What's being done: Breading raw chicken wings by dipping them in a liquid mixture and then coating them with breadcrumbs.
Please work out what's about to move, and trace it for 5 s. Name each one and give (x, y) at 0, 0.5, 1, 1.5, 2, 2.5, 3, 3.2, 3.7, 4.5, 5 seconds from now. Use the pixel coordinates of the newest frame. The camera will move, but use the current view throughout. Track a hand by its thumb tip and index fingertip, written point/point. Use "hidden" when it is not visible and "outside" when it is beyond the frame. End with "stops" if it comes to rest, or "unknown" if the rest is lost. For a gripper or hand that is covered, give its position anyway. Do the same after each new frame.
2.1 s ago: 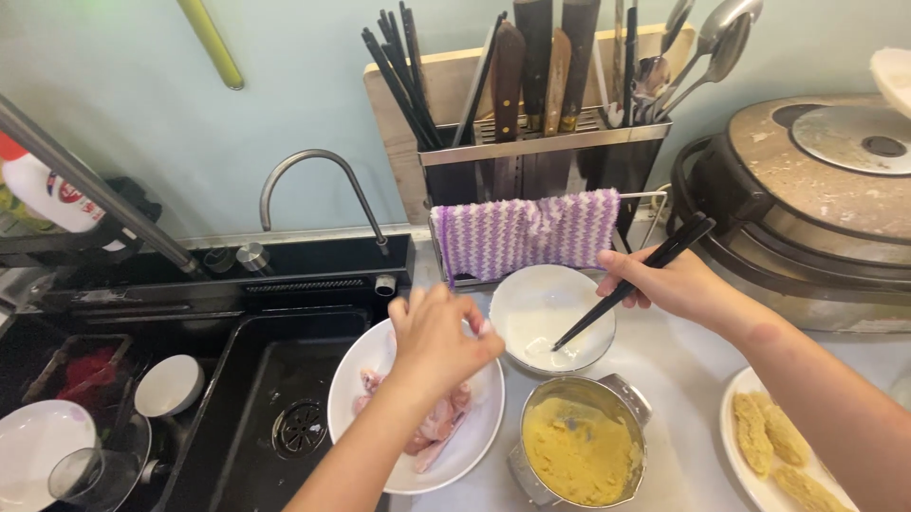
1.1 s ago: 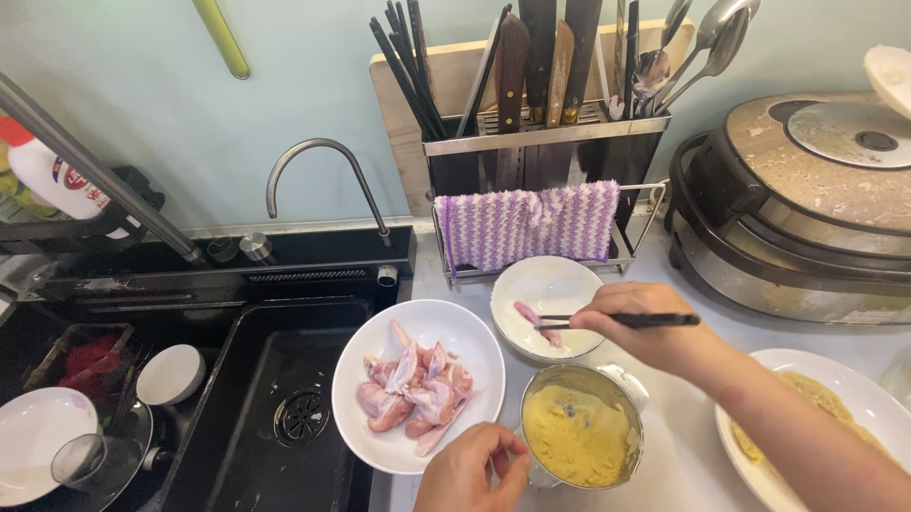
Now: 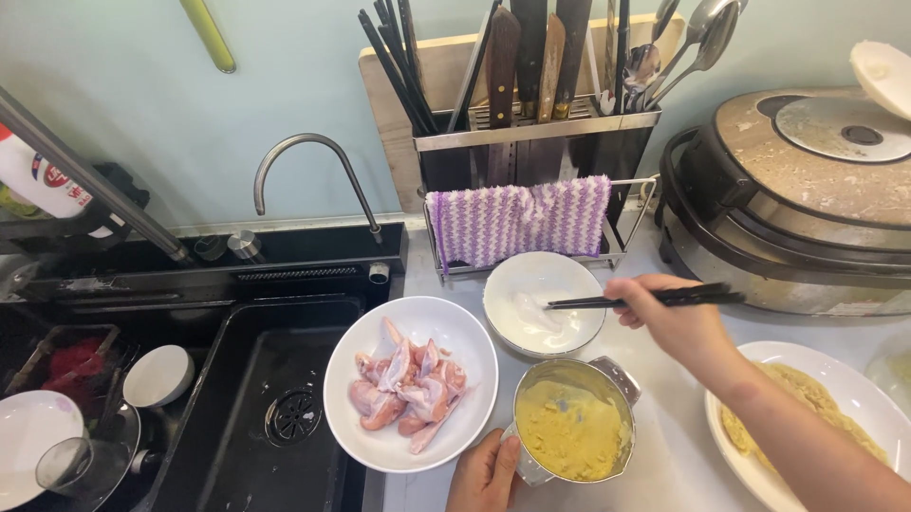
pair of black chopsticks: (641, 299) (613, 337) (649, 292) (626, 290) (621, 299) (627, 299) (616, 305) (595, 293) (622, 302) (620, 307) (685, 290)
chicken wing piece: (538, 311) (535, 305) (530, 310) (514, 303) (523, 310) (503, 302) (522, 309) (516, 306) (510, 306) (502, 307) (549, 283)
left hand: (514, 439)/(525, 458) (514, 441)/(522, 457) (514, 441)/(520, 456) (516, 442)/(522, 454) (517, 444)/(531, 450) (515, 439)/(533, 437) (514, 442)/(535, 448) stops
right hand: (624, 280)/(613, 291) (574, 341)/(580, 334) (643, 267)/(627, 285) (631, 257)/(608, 286) (601, 278)/(592, 291) (650, 267)/(619, 293) (587, 286)/(587, 302) (572, 277)/(568, 294) (642, 269)/(612, 293) (644, 274)/(604, 298) (716, 257)/(666, 279)

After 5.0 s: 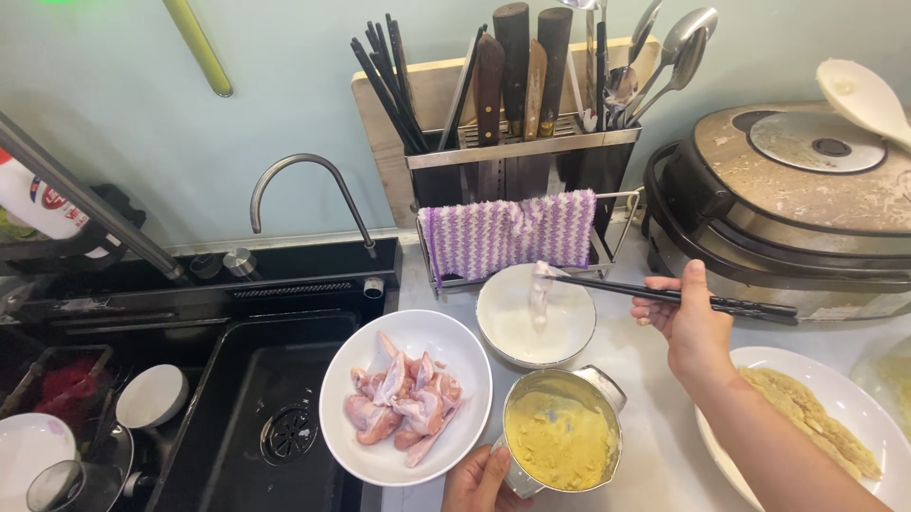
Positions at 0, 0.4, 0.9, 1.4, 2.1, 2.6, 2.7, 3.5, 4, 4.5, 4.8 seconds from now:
pair of black chopsticks: (669, 296) (690, 298) (722, 315) (655, 272) (520, 252) stops
chicken wing piece: (539, 292) (561, 290) (552, 367) (539, 420) (539, 420) (539, 420) (535, 412) (534, 411) (525, 422) stops
right hand: (698, 263)/(651, 286) (721, 265)/(671, 287) (736, 265)/(696, 307) (637, 232)/(610, 283) (533, 292)/(538, 276) (541, 456)/(538, 462) (534, 448)/(534, 456) (526, 477)/(516, 453) (537, 450)/(522, 396) (529, 457)/(516, 400) (530, 460)/(520, 395)

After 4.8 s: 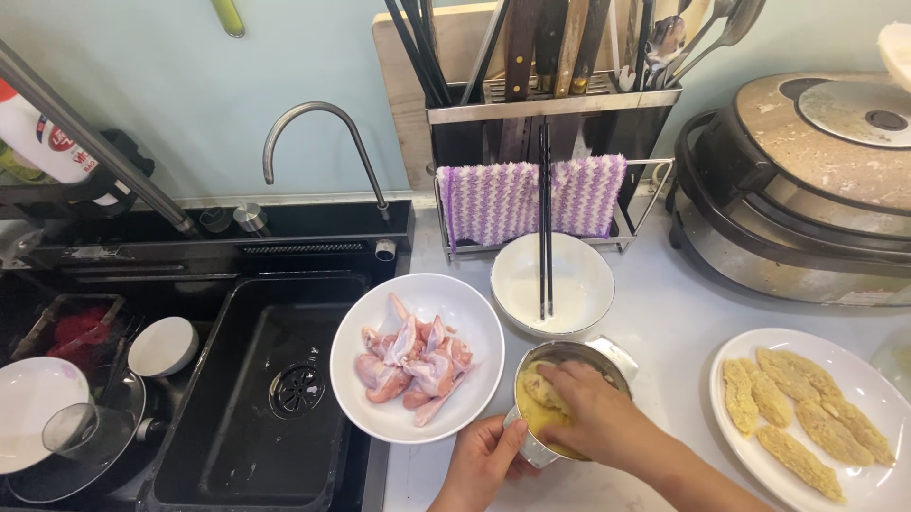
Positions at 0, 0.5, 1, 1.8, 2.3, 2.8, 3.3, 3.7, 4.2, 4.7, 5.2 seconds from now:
right hand: (547, 432)/(539, 367) (548, 429)/(537, 374) (547, 426)/(528, 377) (550, 415)/(533, 370) (546, 416)/(531, 386) (549, 417)/(534, 382) (552, 393)/(540, 369) (548, 401)/(541, 372) stops

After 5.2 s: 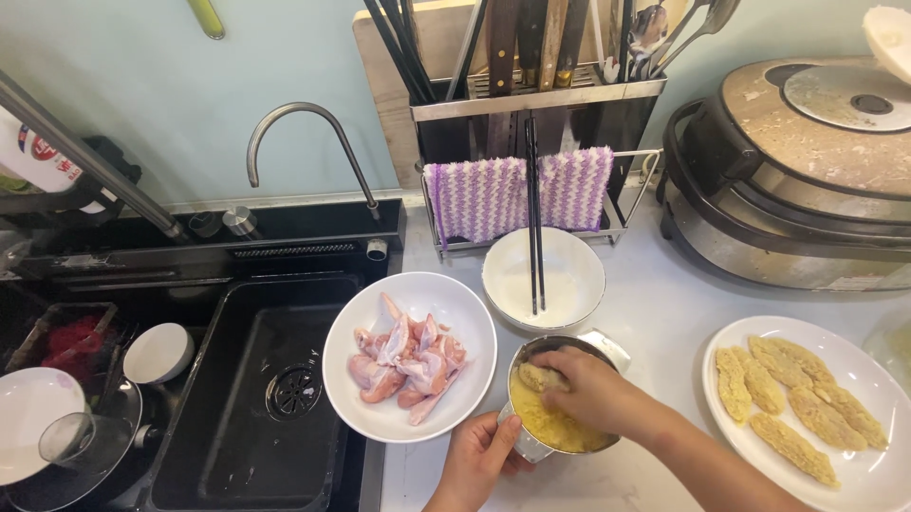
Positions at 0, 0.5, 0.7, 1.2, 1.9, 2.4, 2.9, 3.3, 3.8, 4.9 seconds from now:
pair of black chopsticks: (534, 216) (534, 216) (534, 216) (534, 216) (534, 216) (534, 216) (541, 217) (600, 238) (630, 252) (639, 268)
chicken wing piece: (541, 380) (557, 388) (552, 392) (649, 366) (827, 411) hidden hidden hidden hidden hidden
left hand: (514, 419)/(527, 438) (513, 424)/(527, 435) (513, 423)/(527, 434) (498, 425)/(513, 429) (512, 427)/(529, 435) (513, 415)/(531, 436) (477, 431)/(462, 447) (410, 400)/(397, 394) (423, 384)/(410, 385) (421, 345)/(416, 342)
right hand: (546, 397)/(531, 363) (553, 363)/(535, 365) (554, 352)/(535, 360) (651, 356)/(626, 331) (807, 432)/(790, 381) (568, 359)/(564, 347) (530, 230)/(542, 235) (564, 229)/(572, 263) (587, 239)/(590, 279) (595, 251)/(589, 288)

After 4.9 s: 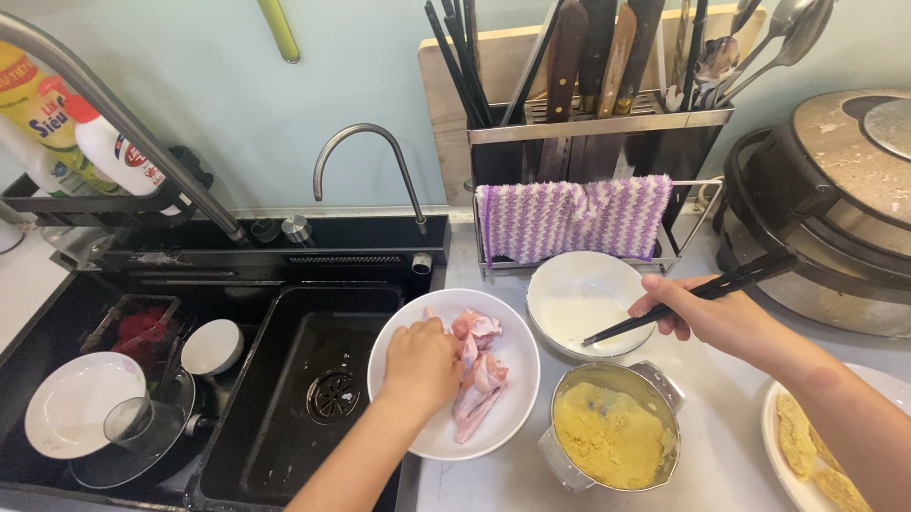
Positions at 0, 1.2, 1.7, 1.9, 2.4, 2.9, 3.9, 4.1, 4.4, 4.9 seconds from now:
pair of black chopsticks: (689, 299) (691, 305) (713, 300) (719, 297) (689, 320) (667, 364) (684, 325) (695, 326) (648, 367) (637, 342)
small chicken wing piece: hidden (463, 355) (520, 301) (575, 306) (588, 312) (587, 304) (575, 310) (578, 309) (573, 311) (562, 303)
left hand: (458, 358)/(454, 354) (464, 360)/(457, 348) (535, 307)/(508, 302) (589, 309)/(567, 298) (587, 432)/(575, 423) (548, 461)/(533, 478) (537, 435)/(552, 465) stops
right hand: (643, 278)/(634, 315) (644, 284)/(634, 316) (667, 273)/(652, 310) (677, 273)/(663, 306) (641, 314)/(646, 314) (618, 361)/(617, 349) (644, 313)/(639, 312) (637, 333)/(634, 321) (614, 378)/(599, 350) (592, 333)/(596, 326)

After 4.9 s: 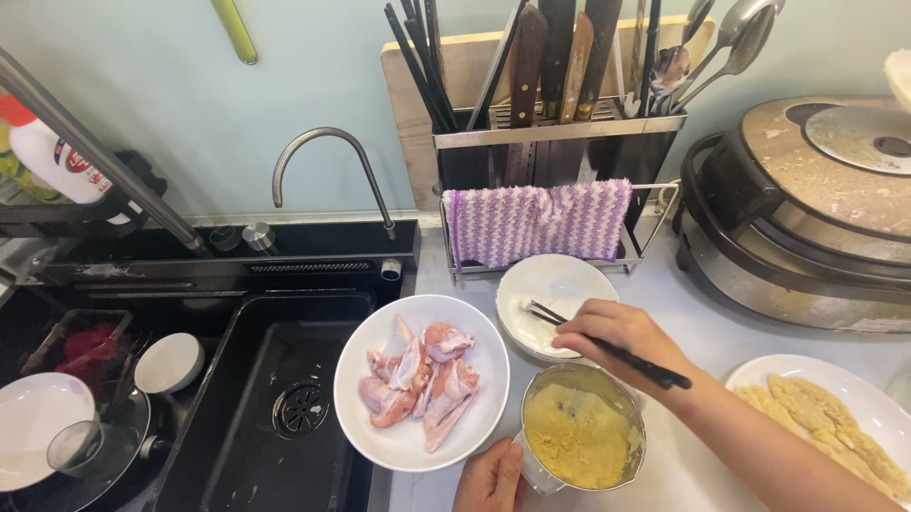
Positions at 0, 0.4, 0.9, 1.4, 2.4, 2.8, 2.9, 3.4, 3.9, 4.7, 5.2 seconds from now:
pair of black chopsticks: (606, 346) (668, 299) (601, 333) (655, 308) (727, 300) (731, 298) (732, 299) (739, 299) (742, 296) (754, 392) (681, 248)
small chicken wing piece: (534, 309) (528, 304) (529, 311) (530, 304) (582, 290) (577, 287) (591, 287) (591, 282) (586, 281) (580, 410) (564, 428)
left hand: (515, 445)/(534, 466) (522, 449)/(531, 461) (524, 448)/(532, 468) (524, 448)/(535, 463) (529, 440)/(543, 444) stops
right hand: (563, 338)/(567, 331) (665, 268)/(634, 291) (556, 324)/(560, 320) (671, 273)/(632, 299) (746, 264)/(696, 287) (748, 261)/(696, 284) (747, 259)/(696, 285) (757, 259)/(705, 284) (764, 258)/(710, 285) (733, 347)/(700, 388) (653, 208)/(632, 264)

